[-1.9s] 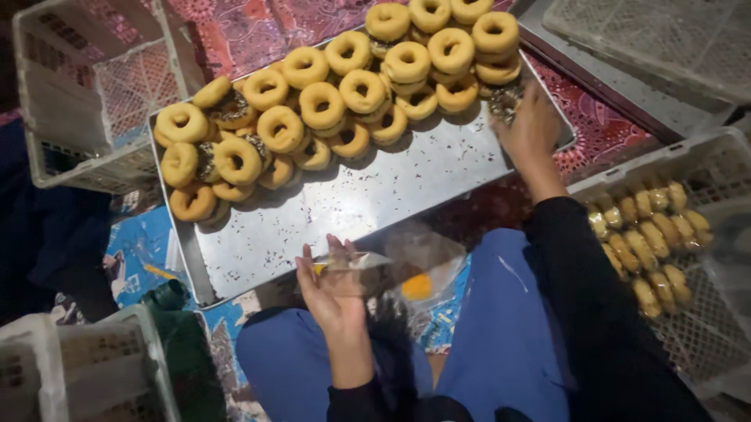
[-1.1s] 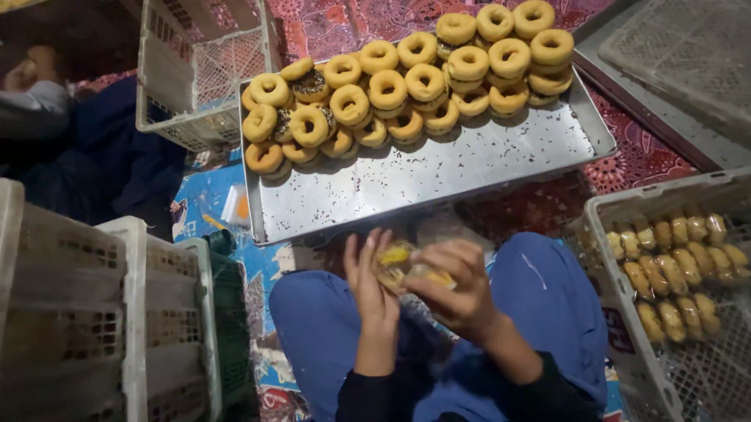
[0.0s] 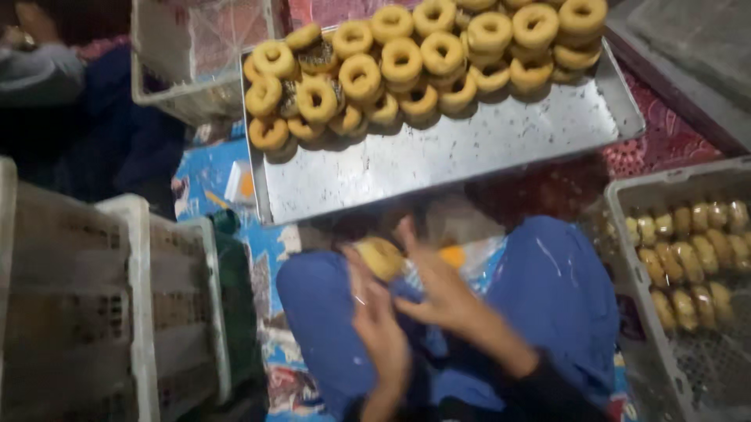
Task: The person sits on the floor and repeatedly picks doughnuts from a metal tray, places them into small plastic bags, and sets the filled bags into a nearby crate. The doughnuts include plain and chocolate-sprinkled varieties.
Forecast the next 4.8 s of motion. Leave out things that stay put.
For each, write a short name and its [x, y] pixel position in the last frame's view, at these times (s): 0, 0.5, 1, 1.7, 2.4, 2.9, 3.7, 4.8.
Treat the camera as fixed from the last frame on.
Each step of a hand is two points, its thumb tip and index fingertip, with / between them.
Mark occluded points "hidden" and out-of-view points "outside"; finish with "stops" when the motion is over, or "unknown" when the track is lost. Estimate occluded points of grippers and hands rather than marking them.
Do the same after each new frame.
metal tray of doughnuts: [437, 115] [437, 115] [437, 115] [437, 115] [437, 115] [411, 107] [413, 176] [451, 167]
chocolate-sprinkled doughnut: [380, 258] [387, 325] [355, 312] [420, 244] outside hidden hidden hidden
clear plastic bag with yellow logo: [380, 260] [387, 321] [357, 317] [420, 244] outside hidden hidden hidden
left hand: [372, 287]/[347, 256] [362, 277]/[366, 279] [335, 320]/[334, 327] [421, 245]/[417, 239] [477, 294]/[463, 253] [245, 189]/[220, 189] [406, 341]/[401, 345] [431, 314]/[430, 316]
right hand: [413, 301]/[422, 232] [396, 279]/[392, 275] [385, 315]/[387, 320] [427, 250]/[433, 238] outside unknown

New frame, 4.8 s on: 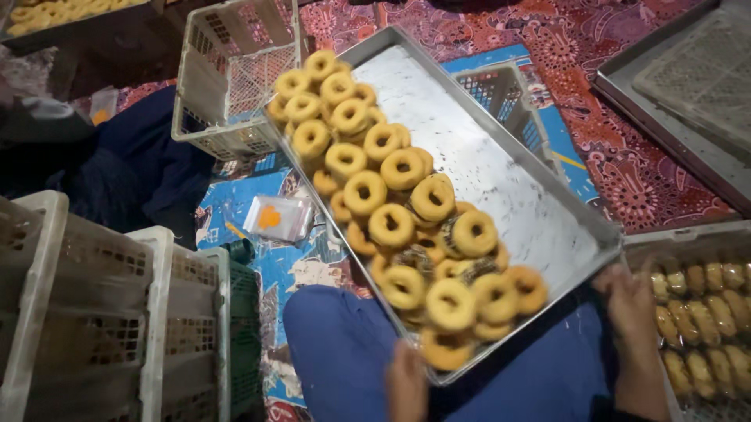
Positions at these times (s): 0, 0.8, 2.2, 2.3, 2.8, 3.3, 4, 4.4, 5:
metal tray of doughnuts: [440, 205] [431, 171] [430, 156] stops
chocolate-sprinkled doughnut: [402, 287] [402, 287] [402, 287] [402, 287] [402, 287] [402, 287] [562, 198] [426, 289] [409, 289]
clear plastic bag with yellow logo: hidden hidden hidden hidden [444, 293] [470, 293] [396, 262] [420, 288] [385, 274]
left hand: [417, 348]/[416, 350] [319, 268]/[298, 274] [315, 232]/[318, 234] [316, 242]/[317, 245] [401, 328]/[405, 319] [487, 306]/[488, 298] [370, 255]/[389, 253] [390, 271]/[409, 262] [382, 276]/[393, 240]
right hand: [610, 271]/[629, 253] [600, 244]/[586, 242] [595, 207]/[592, 209] [601, 208]/[596, 209] [448, 271]/[449, 257] [485, 325]/[480, 309] [532, 222]/[562, 181] [434, 318]/[477, 278] [419, 322]/[452, 281]

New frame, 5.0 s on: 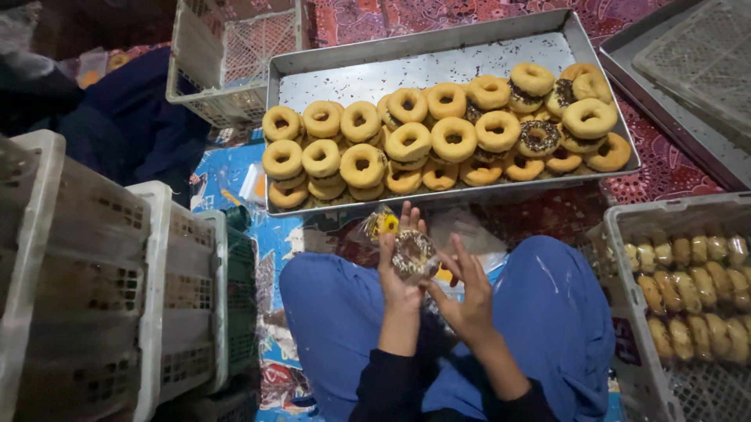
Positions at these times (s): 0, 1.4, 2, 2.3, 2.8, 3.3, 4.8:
chocolate-sprinkled doughnut: [412, 254] [448, 337] [411, 318] [365, 264] [384, 317] [350, 314] hidden
chocolate-sprinkled doughnut: [496, 130] [496, 130] [496, 130] [496, 130] [496, 130] [496, 130] [501, 176]
clear plastic bag with yellow logo: [393, 234] [447, 330] [411, 315] [365, 268] [385, 314] [354, 318] hidden
left hand: [392, 234]/[399, 203] [440, 302]/[443, 302] [398, 298]/[401, 286] [351, 280]/[340, 258] [364, 273]/[365, 276] [338, 308]/[332, 316] [381, 233]/[397, 229]
right hand: [425, 279]/[458, 238] [443, 303]/[435, 279] [455, 269]/[459, 255] [412, 294]/[423, 226] [399, 279]/[389, 274] [398, 304]/[401, 304] [495, 207]/[527, 143]

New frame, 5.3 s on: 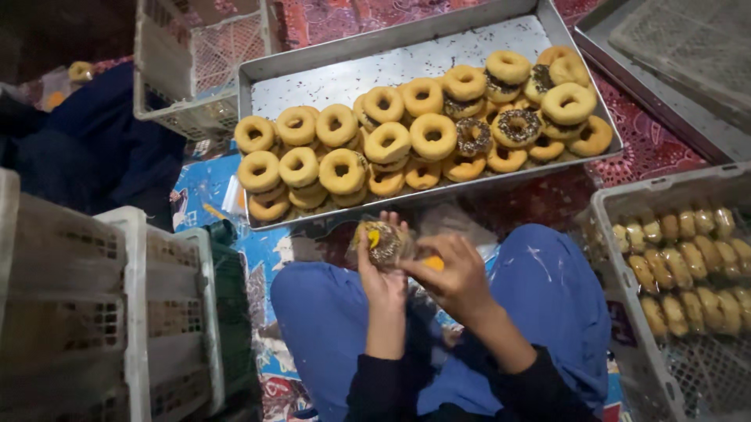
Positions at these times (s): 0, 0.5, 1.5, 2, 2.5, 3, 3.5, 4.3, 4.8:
chocolate-sprinkled doughnut: [383, 243] [427, 316] [369, 294] [342, 283] [355, 307] [309, 243] [382, 240] hidden hidden
clear plastic bag with yellow logo: [379, 241] [428, 306] [372, 292] [346, 285] [358, 304] [311, 246] [383, 244] hidden hidden
clear plastic bag with yellow logo: hidden hidden hidden hidden hidden hidden [445, 252] [473, 238] [360, 240]
left hand: [364, 233]/[366, 219] [413, 281]/[418, 277] [371, 303]/[372, 298] [342, 312]/[319, 285] [326, 271]/[331, 271] [287, 247]/[281, 253] [365, 251]/[353, 257] [476, 275]/[476, 252] [337, 235]/[351, 229]
right hand: [410, 274]/[404, 248] [420, 286]/[405, 264] [386, 305]/[383, 290] [370, 306]/[373, 252] [363, 264]/[361, 264] [338, 248]/[335, 251] [432, 246]/[438, 243] [457, 279]/[452, 254] [418, 151]/[425, 108]

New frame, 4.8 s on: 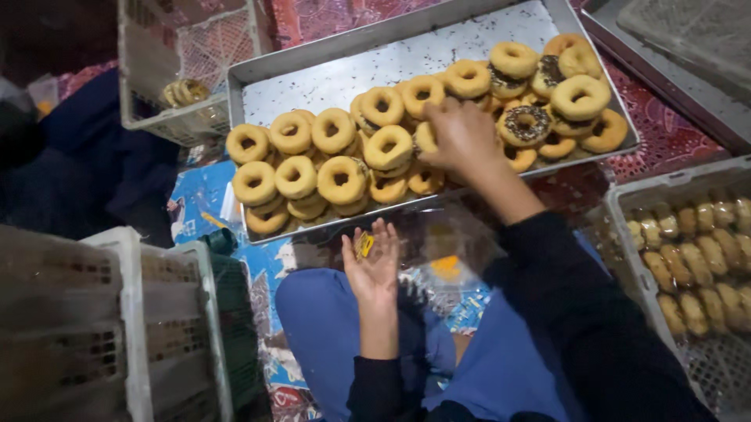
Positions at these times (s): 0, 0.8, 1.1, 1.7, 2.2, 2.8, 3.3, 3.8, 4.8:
chocolate-sprinkled doughnut: [431, 138] [406, 261] [444, 321] [377, 297] [381, 310] [357, 315] [390, 258] [512, 311] hidden
clear plastic bag with yellow logo: [367, 244] [402, 254] [444, 312] [377, 298] [381, 310] [358, 318] [390, 258] [515, 310] hidden
left hand: [343, 240]/[358, 233] [369, 242]/[370, 221] [434, 286]/[435, 271] [354, 276]/[359, 249] [351, 279]/[359, 267] [337, 316]/[335, 323] [381, 237]/[375, 249] [503, 308]/[492, 247] [385, 292]/[387, 281]
right hand: [426, 153]/[433, 107] [423, 285]/[426, 270] [432, 278]/[423, 256] [501, 214]/[503, 189] [376, 312]/[376, 261] [373, 320]/[376, 326] [391, 245]/[405, 241] [511, 302]/[513, 264] [517, 261]/[512, 247]

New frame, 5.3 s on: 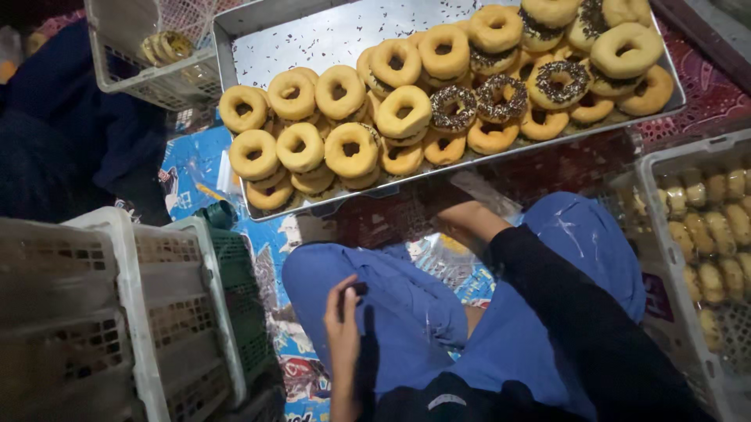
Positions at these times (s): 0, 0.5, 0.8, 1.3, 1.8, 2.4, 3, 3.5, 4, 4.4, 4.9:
chocolate-sprinkled doughnut: [404, 111] [404, 111] [404, 111] [440, 192] [426, 231] [463, 312] [410, 228] [398, 291] [363, 285] [397, 206] [388, 213]
clear plastic bag with yellow logo: [458, 234] [530, 194] [340, 223] [364, 214] [424, 226] [465, 309] [410, 228] [398, 294] [366, 288] [397, 206] [388, 213]
clear plastic bag with yellow logo: hidden hidden hidden hidden hidden hidden hidden [466, 225] [466, 225] [459, 220] [506, 202]
left hand: [351, 291]/[356, 279] [521, 260]/[509, 226] [308, 215]/[322, 207] [332, 214]/[353, 199] [394, 211]/[382, 186] [445, 277]/[446, 278] [388, 278]/[339, 245] [349, 249]/[357, 256] [346, 281]/[342, 292] [398, 219]/[388, 223] [474, 244]/[464, 216]
right hand: [442, 218]/[441, 214] [492, 232]/[502, 187] [395, 200]/[384, 181] [451, 210]/[487, 141] [465, 267]/[462, 252] [463, 286]/[449, 264] [405, 265]/[415, 199] [396, 234]/[385, 241] [401, 266]/[402, 265] [467, 211]/[467, 205] [456, 246]/[462, 197]

